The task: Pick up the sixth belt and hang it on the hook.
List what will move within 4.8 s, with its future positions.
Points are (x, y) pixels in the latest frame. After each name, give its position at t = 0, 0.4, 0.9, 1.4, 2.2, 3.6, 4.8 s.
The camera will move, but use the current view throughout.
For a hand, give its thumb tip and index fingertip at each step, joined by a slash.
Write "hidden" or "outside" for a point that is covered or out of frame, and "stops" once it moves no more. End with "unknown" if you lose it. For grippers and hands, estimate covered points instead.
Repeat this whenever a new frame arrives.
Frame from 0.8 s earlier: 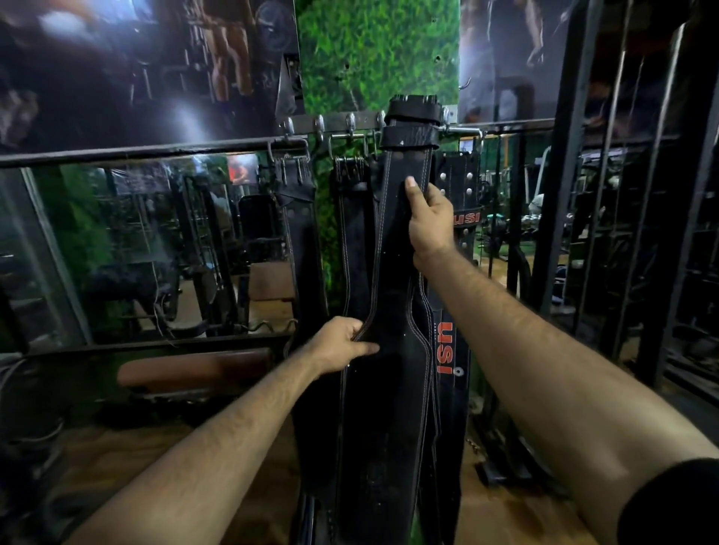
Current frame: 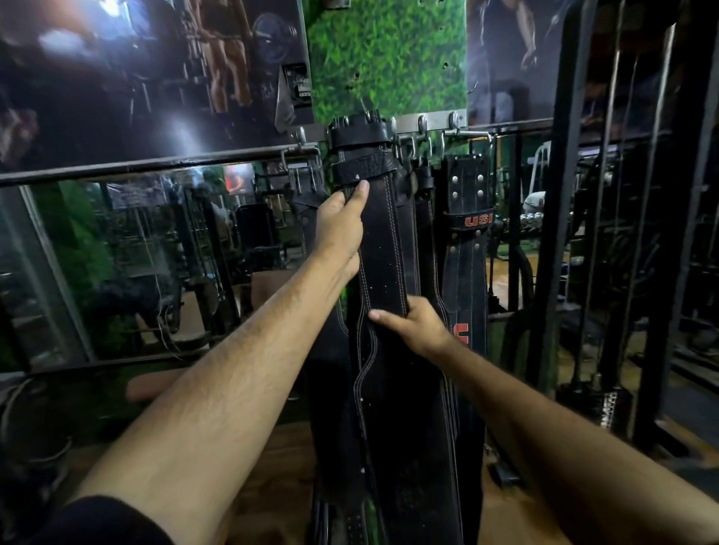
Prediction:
black leather weightlifting belt with white stitching: (397, 337) (383, 331) (378, 359) (383, 378) (359, 346) (361, 334) (371, 378)
left hand: (369, 189)/(374, 202) (357, 172)/(352, 195) (344, 198)/(346, 207) (364, 222)/(359, 208) (322, 181)/(330, 189) (349, 237)/(343, 239) (364, 468)/(356, 450)
right hand: (371, 320)/(374, 316) (359, 303)/(363, 304) (388, 392)/(395, 369) (382, 212)/(379, 214) (345, 191)/(352, 177) (347, 252)/(360, 267) (368, 471)/(378, 458)

